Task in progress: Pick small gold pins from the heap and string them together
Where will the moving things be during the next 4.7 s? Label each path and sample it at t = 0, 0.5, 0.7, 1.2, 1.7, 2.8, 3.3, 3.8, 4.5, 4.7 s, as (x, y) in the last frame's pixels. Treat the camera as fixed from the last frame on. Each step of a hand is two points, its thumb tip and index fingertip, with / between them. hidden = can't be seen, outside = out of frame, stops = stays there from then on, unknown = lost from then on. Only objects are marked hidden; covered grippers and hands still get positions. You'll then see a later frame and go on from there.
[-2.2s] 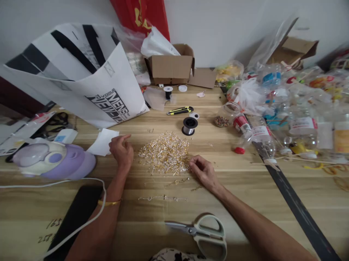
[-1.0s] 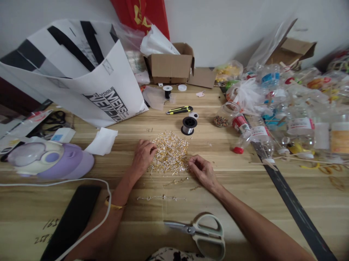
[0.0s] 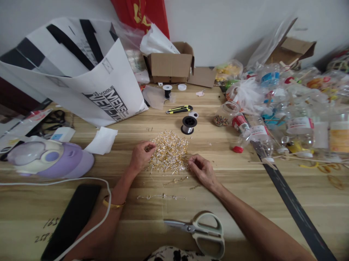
small gold pin: (156, 146) (158, 146) (164, 147) (182, 162) stops
left hand: (156, 148)/(156, 147) (158, 148)/(158, 147) (163, 150)/(163, 149) (182, 164)/(182, 163) (184, 165)/(182, 164) stops

